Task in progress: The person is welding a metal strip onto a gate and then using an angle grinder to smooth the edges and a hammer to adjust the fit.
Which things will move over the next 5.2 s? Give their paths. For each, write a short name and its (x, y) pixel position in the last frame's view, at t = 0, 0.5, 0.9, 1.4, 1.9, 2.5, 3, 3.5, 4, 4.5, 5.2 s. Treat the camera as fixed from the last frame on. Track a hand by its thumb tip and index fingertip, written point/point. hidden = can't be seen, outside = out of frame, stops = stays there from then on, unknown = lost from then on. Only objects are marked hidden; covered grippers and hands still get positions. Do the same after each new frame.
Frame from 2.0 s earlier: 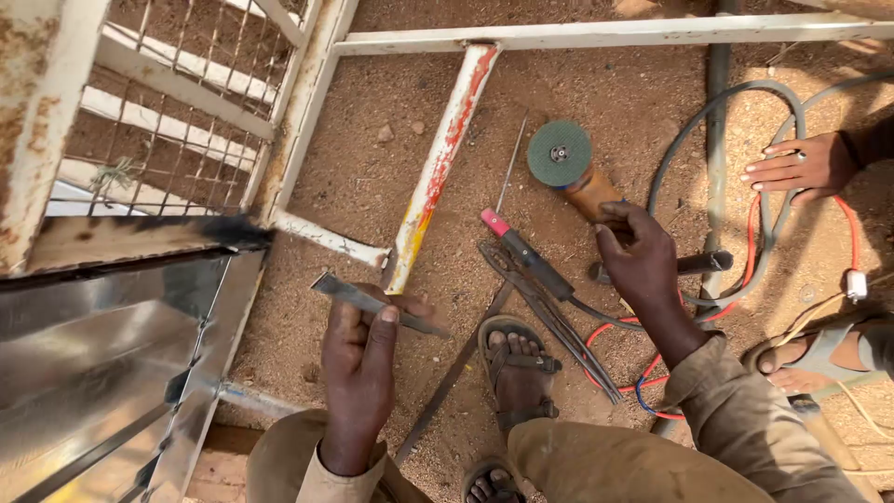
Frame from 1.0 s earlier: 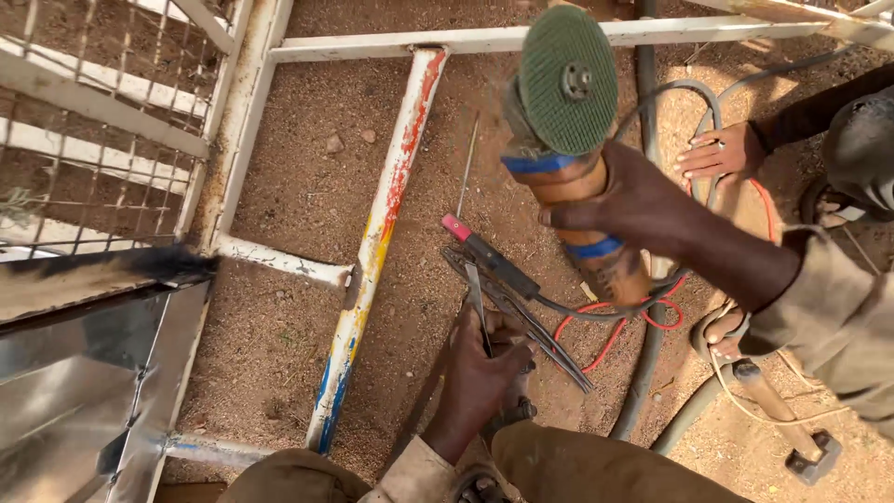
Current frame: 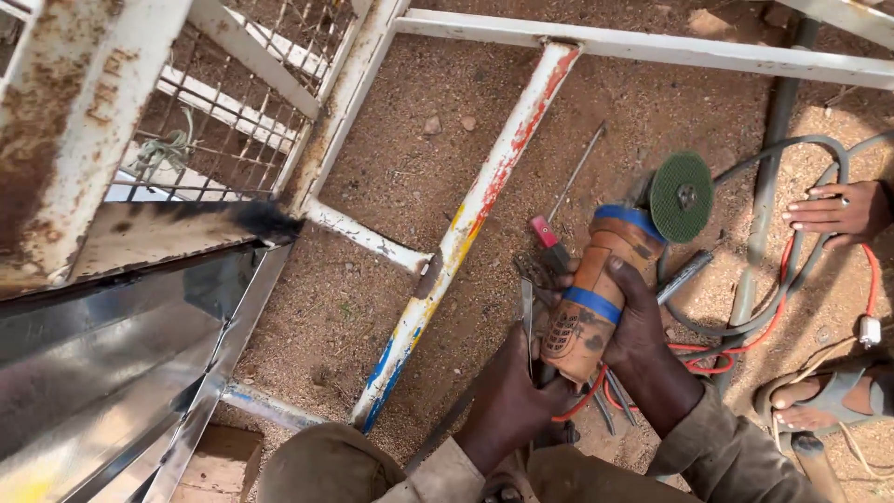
orange angle grinder with green disc: (615, 265) (614, 260) (605, 254) (596, 247) (599, 289) (577, 299) (563, 316) (565, 316) (595, 268) (639, 239) (637, 236)
thin shiny metal strip: (528, 327) (528, 323) (492, 313) (504, 310) (386, 247) (398, 245) (399, 243) (402, 242) (478, 236) (539, 286) (534, 281)
left hand: (575, 381)/(542, 337) (566, 369)/(537, 303) (523, 366)/(504, 339) (534, 360)/(516, 341) (373, 235)/(374, 239) (389, 235)/(390, 235) (389, 235)/(392, 231) (391, 235)/(394, 229) (486, 270)/(493, 267) (570, 345)/(558, 311) (562, 337)/(548, 305)
right hand: (613, 263)/(578, 263) (607, 251)/(575, 256) (603, 244)/(586, 239) (609, 244)/(566, 229) (605, 296)/(570, 282) (581, 314)/(560, 300) (568, 336)/(553, 314) (570, 335)/(557, 312) (598, 286)/(573, 268) (634, 235)/(600, 238) (631, 234)/(597, 236)

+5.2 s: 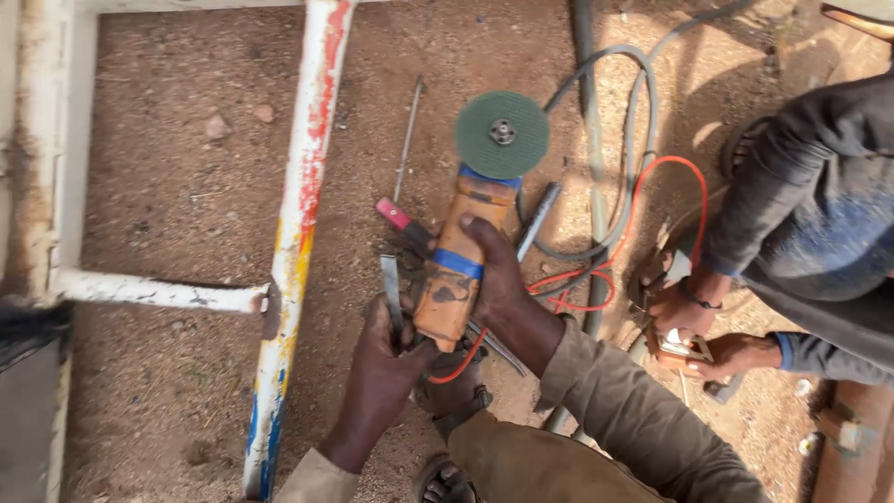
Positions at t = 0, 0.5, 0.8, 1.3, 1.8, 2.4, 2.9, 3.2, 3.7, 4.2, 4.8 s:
orange angle grinder with green disc: (472, 224) (473, 231) (470, 232) (463, 276) (458, 298) (446, 300) (448, 295) (447, 291) (446, 291) (454, 289) (442, 292)
thin shiny metal strip: (393, 296) (391, 301) (393, 301) (229, 282) (249, 275) (243, 270) (238, 272) stops
left hand: (437, 344)/(414, 316) (443, 348)/(420, 315) (442, 346)/(421, 316) (205, 269)/(207, 257) (217, 257)/(217, 248) (213, 256)/(211, 244) (207, 258)/(205, 245) (204, 259)/(203, 246) stops
right hand: (468, 222)/(441, 229) (469, 225)/(446, 234) (465, 226)/(445, 234) (456, 296)/(446, 270) (461, 339)/(451, 292) (447, 339)/(443, 283) (453, 335)/(449, 277) (450, 334)/(447, 274) (449, 334)/(447, 267) (456, 331)/(454, 276) (445, 335)/(444, 273)

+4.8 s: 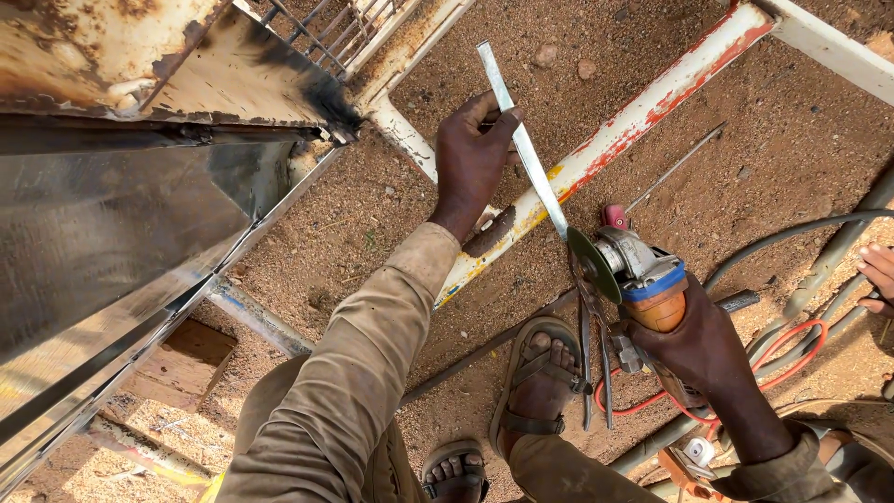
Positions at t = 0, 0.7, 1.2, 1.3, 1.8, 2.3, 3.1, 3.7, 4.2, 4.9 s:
orange angle grinder with green disc: (651, 293) (649, 290) (647, 290) (648, 293) (658, 310) (650, 293) (646, 284) (674, 312) (652, 302) (646, 284)
right hand: (628, 329)/(659, 279) (621, 326)/(662, 277) (621, 326)/(660, 276) (623, 328)/(664, 280) (632, 342)/(674, 299) (618, 325)/(661, 284) (621, 322)/(665, 278) (637, 344)/(684, 298) (625, 334)/(669, 290) (617, 325)/(664, 274)

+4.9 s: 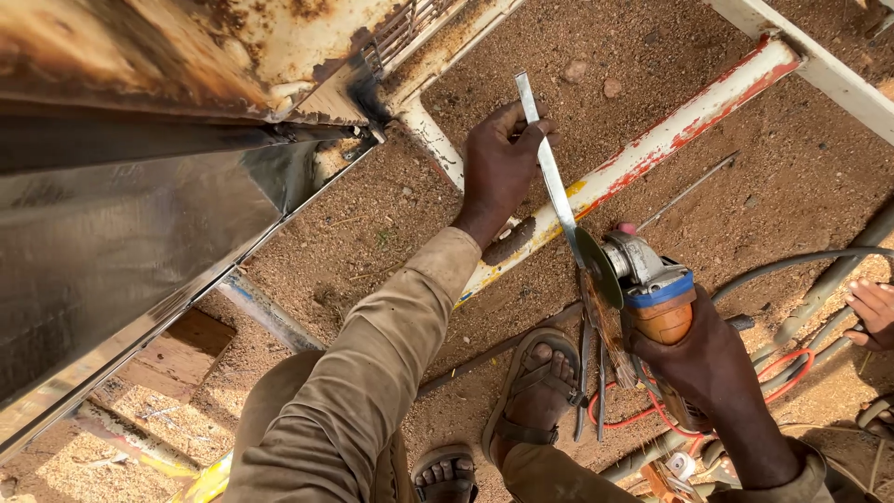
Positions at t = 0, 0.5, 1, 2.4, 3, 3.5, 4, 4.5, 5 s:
orange angle grinder with green disc: (658, 302) (657, 295) (684, 328) (660, 298) (680, 333) (667, 312) (661, 301) (659, 290) (678, 323)
thin shiny metal strip: (550, 170) (552, 172) (552, 170) (556, 176) (559, 176) (558, 183) (557, 184) (561, 187) (557, 191)
right hand: (629, 339)/(675, 293) (627, 333)/(675, 288) (650, 364)/(696, 330) (633, 334)/(677, 292) (646, 368)/(693, 331) (638, 351)/(685, 309) (634, 337)/(678, 299) (630, 330)/(672, 290) (642, 354)/(686, 317)

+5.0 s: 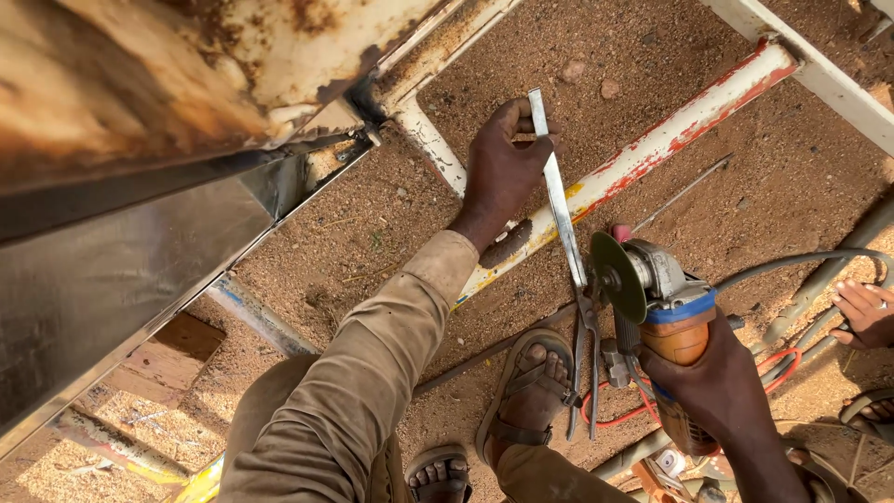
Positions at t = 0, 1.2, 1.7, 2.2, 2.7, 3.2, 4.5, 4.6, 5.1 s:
orange angle grinder with green disc: (675, 321) (652, 304) (653, 317) (667, 323) (664, 307) (656, 301) (666, 314) (662, 310) (656, 303)
left hand: (550, 137)/(546, 108) (546, 138)/(545, 107) (547, 138)/(545, 104) (545, 126)/(549, 126) stops
right hand: (639, 352)/(682, 316) (626, 340)/(669, 301) (631, 357)/(681, 316) (638, 355)/(685, 314) (631, 343)/(679, 302) (632, 341)/(677, 296) (638, 353)/(684, 312) (630, 348)/(678, 309) (629, 346)/(678, 301)

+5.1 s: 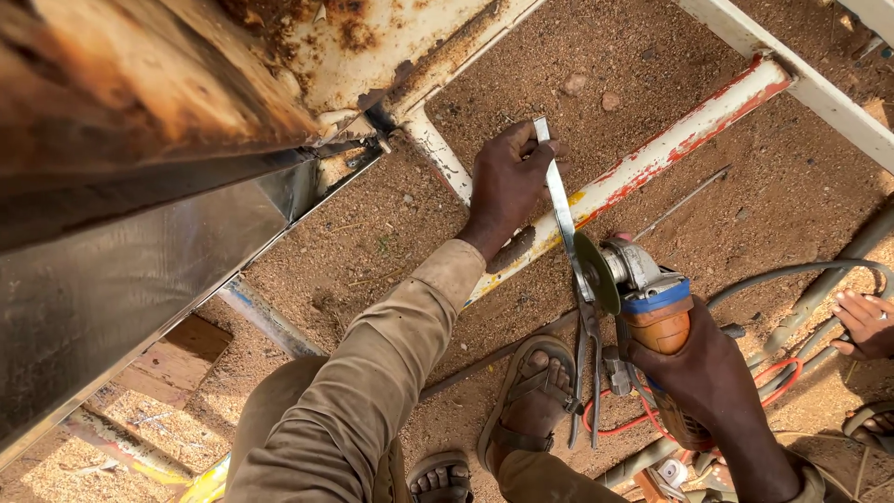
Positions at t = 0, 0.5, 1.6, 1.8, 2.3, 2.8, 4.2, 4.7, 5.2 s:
orange angle grinder with green disc: (655, 310) (653, 310) (684, 353) (669, 334) (652, 309) (647, 298) (653, 306) (645, 296) (671, 336)
right hand: (629, 352)/(677, 309) (627, 351)/(676, 309) (649, 381)/(680, 350) (640, 367)/(676, 334) (626, 348)/(665, 307) (619, 339)/(661, 294) (626, 344)/(670, 305) (622, 335)/(660, 293) (637, 368)/(669, 335)

